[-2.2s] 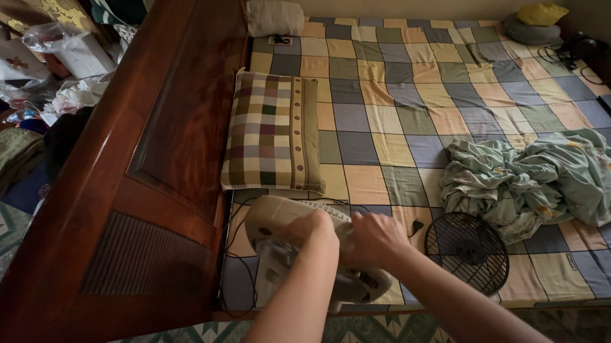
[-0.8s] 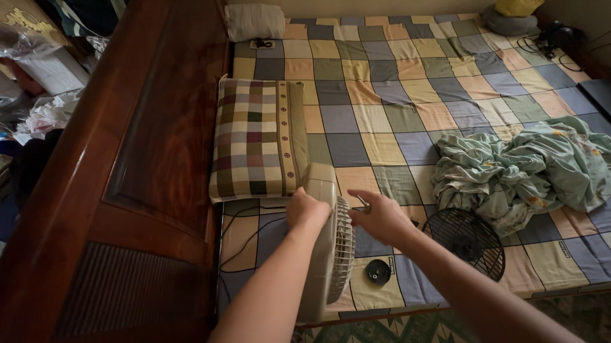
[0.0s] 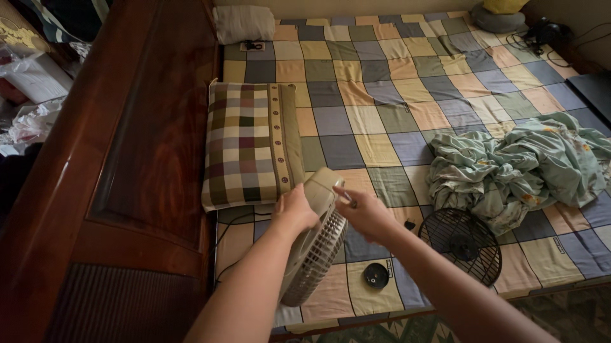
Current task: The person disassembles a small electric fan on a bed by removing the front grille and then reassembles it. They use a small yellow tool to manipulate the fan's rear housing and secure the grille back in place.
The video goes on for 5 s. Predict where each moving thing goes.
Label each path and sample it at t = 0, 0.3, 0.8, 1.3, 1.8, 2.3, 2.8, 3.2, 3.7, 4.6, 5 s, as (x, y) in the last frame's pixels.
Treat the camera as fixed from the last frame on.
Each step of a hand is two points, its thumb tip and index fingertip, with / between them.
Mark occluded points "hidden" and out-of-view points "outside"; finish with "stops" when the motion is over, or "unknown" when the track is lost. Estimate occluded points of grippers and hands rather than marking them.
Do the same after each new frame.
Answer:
beige electric box fan: (311, 242) (303, 243) (285, 251) (288, 259) (290, 262) (291, 258) (291, 261) (287, 255) (294, 251) (287, 253) (286, 247)
small yellow screwdriver: (349, 200) (347, 202) (343, 204) (351, 216) (353, 223) (357, 221) (355, 225) (351, 217) (352, 212) (343, 206) (341, 202)
left hand: (321, 227)/(303, 193) (311, 233)/(304, 193) (305, 239)/(313, 197) (309, 251)/(323, 212) (310, 257)/(315, 219) (305, 268)/(297, 211) (259, 267)/(278, 222) (257, 257)/(276, 215) (250, 255)/(274, 209) (256, 250)/(266, 203) (254, 246)/(265, 197)
right hand: (337, 204)/(337, 186) (335, 206)/(333, 187) (337, 212)/(337, 195) (337, 230)/(339, 207) (338, 246)/(341, 213) (342, 243)/(345, 210) (337, 245)/(342, 212) (336, 234)/(339, 203) (336, 228)/(340, 198) (328, 219)/(333, 192) (327, 214)/(332, 188)

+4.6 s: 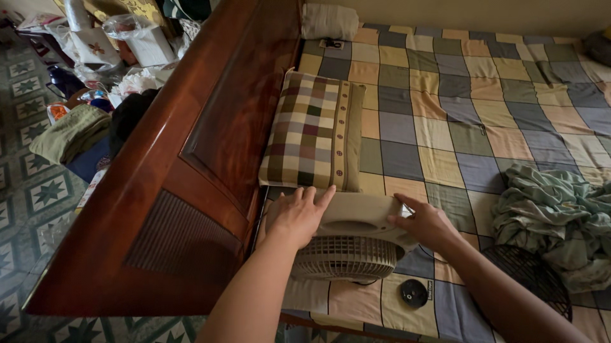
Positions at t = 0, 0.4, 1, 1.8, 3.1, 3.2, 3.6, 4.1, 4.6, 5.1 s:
beige electric box fan: (340, 242) (339, 236) (339, 215) (335, 202) (336, 184) stops
small yellow screwdriver: (408, 211) (405, 206) (402, 177) (396, 168) (364, 175) (362, 179) (357, 183) (354, 184) (351, 177) (349, 173)
left hand: (310, 231)/(331, 187) (310, 226)/(331, 181) (312, 192)/(330, 156) (310, 183)/(317, 140) (309, 171)/(318, 131) stops
right hand: (390, 219)/(399, 194) (388, 215)/(397, 190) (386, 181)/(396, 171) (380, 167)/(392, 157) (360, 175)/(362, 174) (360, 176)/(361, 180) (357, 189)/(362, 184) (353, 187)/(359, 183) (352, 183)/(357, 181) (349, 175)/(355, 173)

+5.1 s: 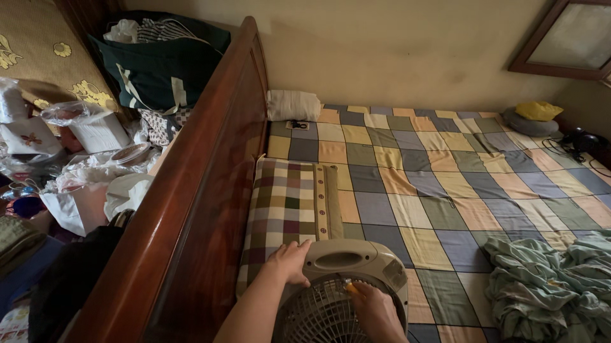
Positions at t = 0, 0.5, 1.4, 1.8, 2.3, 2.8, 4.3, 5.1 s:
beige electric box fan: (336, 303) (336, 299) (336, 298) (340, 303) (337, 306) (342, 326) (342, 313) outside
small yellow screwdriver: (351, 289) (351, 286) (357, 288) (381, 285) (426, 303) (419, 326) (414, 301) (414, 340)
left hand: (307, 290)/(309, 238) (306, 290)/(308, 239) (307, 291)/(308, 240) (307, 290)/(308, 239) (304, 284)/(306, 235) (308, 287)/(310, 239) (271, 315)/(259, 287) outside
right hand: (353, 294)/(357, 287) (354, 295)/(359, 291) (357, 284)/(364, 288) (386, 288)/(389, 287) (419, 313)/(421, 302) (408, 326)/(416, 299) (409, 305)/(408, 291) outside/(408, 338)

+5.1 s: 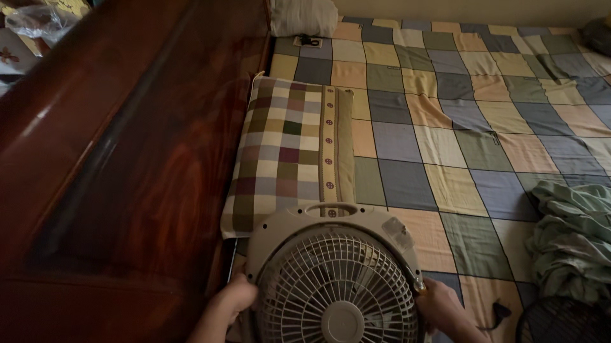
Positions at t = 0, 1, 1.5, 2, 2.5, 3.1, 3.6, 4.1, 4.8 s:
beige electric box fan: (334, 291) (337, 290) (337, 291) (335, 299) (343, 324) (349, 339) (343, 342) (329, 320) (341, 281)
small yellow screwdriver: (420, 290) (413, 289) (415, 287) (404, 280) (412, 262) (409, 259) (402, 268) (389, 265) (375, 222)
left hand: (249, 295)/(242, 280) (257, 298)/(249, 279) (263, 276)/(257, 272) (300, 241)/(289, 246) (310, 244)/(306, 258) (333, 222)/(324, 231) (320, 211)/(313, 231) (305, 192)/(302, 217) (315, 162)/(319, 187)
right hand: (422, 297)/(413, 286) (414, 294)/(414, 294) (415, 295)/(420, 302) (399, 288)/(406, 291) (410, 272)/(414, 277) (407, 270)/(409, 268) (403, 260)/(411, 276) (386, 268)/(396, 270) (376, 219)/(380, 225)

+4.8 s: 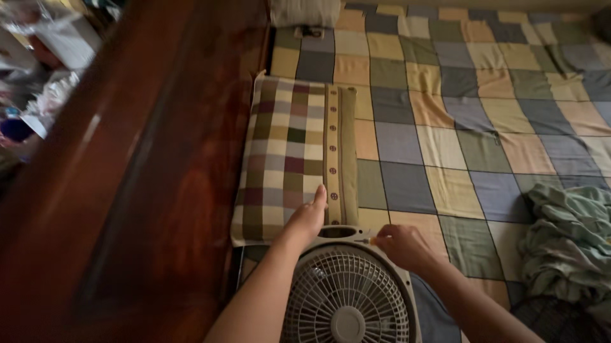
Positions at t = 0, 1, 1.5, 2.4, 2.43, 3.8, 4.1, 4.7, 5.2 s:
beige electric box fan: (344, 300) (343, 274) (343, 269) (339, 269) (339, 269) (338, 271) stops
small yellow screwdriver: (375, 241) (359, 237) (357, 243) (353, 244) (353, 244) (350, 242) (345, 243) (342, 244) (340, 242)
left hand: (322, 189)/(324, 207) (319, 203)/(322, 229) (328, 215)/(319, 230) (328, 215)/(315, 230) (328, 215)/(315, 231) (329, 217)/(317, 231) (330, 217)/(319, 229) (337, 250)/(344, 242) (346, 250)/(337, 250)
right hand: (377, 239)/(379, 243) (362, 232)/(362, 238) (362, 239)/(361, 238) (357, 240)/(357, 239) (356, 241)/(357, 240) (354, 240)/(353, 238) (348, 242)/(350, 242) (352, 237)/(346, 231) (341, 233)/(338, 236)

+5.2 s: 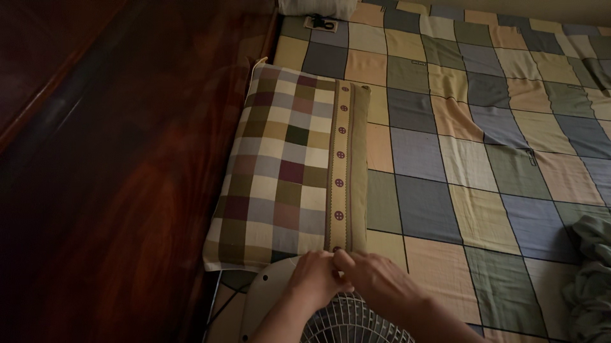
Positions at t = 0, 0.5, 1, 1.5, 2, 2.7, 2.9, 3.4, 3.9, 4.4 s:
small yellow screwdriver: (345, 278) (344, 277) (346, 277) (351, 269) (350, 271) (350, 277) (353, 282) (357, 277) (352, 275) (349, 272)
left hand: (351, 286)/(339, 284) (350, 281)/(344, 280) (305, 265)/(309, 248) (284, 279)/(289, 252) stops
right hand: (347, 265)/(343, 269) (349, 275)/(355, 274) (348, 265)/(370, 282) (364, 267)/(371, 262) (361, 266)/(355, 262) (346, 276)/(352, 267) (350, 271)/(356, 269) (371, 271)/(356, 252) (354, 267)/(357, 265) (355, 263)/(357, 258)

